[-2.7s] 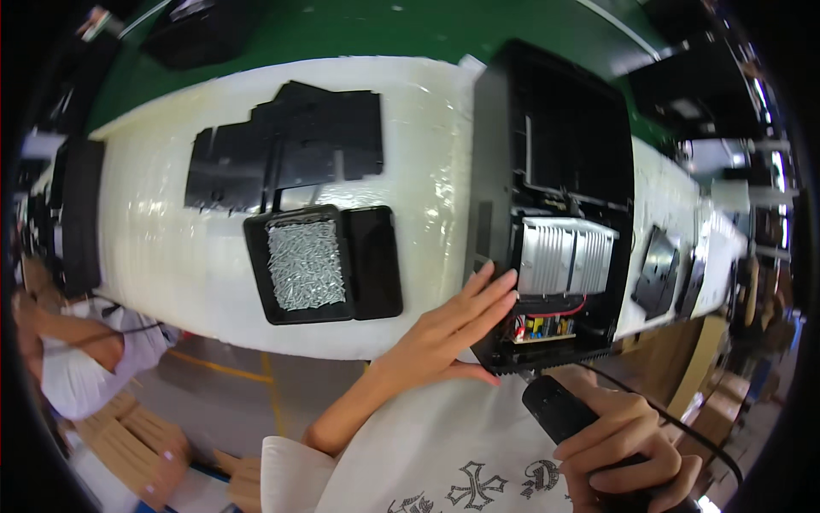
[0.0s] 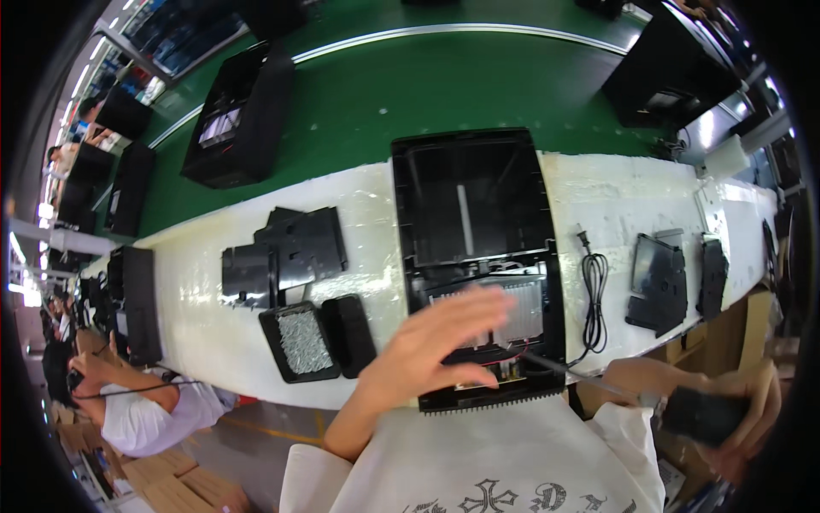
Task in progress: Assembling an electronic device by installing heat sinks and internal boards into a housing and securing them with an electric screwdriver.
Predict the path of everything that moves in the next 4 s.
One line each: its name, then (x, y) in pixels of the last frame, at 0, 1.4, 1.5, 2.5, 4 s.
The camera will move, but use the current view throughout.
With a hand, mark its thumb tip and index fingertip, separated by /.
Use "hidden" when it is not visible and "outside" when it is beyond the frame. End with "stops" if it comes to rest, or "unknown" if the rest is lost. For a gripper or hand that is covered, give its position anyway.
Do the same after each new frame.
black device housing with heat sinks: (477, 267) (480, 253) (481, 254) (484, 275) (499, 309)
black electric screwdriver: (702, 417) (643, 207) (642, 206) (678, 225) (672, 389)
left hand: (495, 370)/(503, 315) (467, 270)/(461, 257) (467, 269)/(461, 257) (426, 335)/(409, 274) (327, 356)/(325, 348)

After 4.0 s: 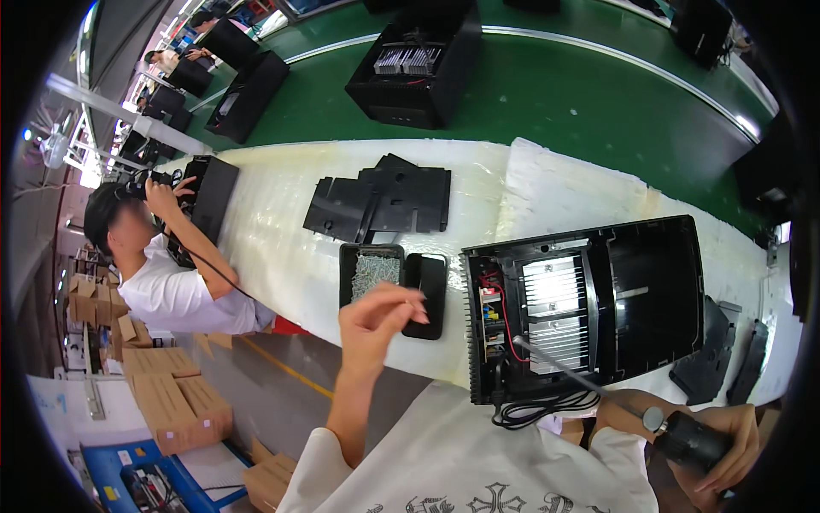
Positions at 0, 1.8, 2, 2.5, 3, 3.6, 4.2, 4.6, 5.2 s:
black device housing with heat sinks: (583, 308) (591, 292) (590, 291) (590, 290) (586, 294) (598, 265) (603, 255) stops
black electric screwdriver: (694, 445) (721, 178) (716, 186) (705, 185) (698, 164) (729, 169) hidden (689, 480) (667, 496)
left hand: (407, 298)/(409, 290) (589, 381)/(619, 333) (585, 374)/(622, 334) (585, 367)/(625, 329) (592, 371)/(626, 328) (625, 383)/(637, 350) (440, 269)/(442, 261) (380, 281)/(378, 275) (479, 303)/(489, 305)

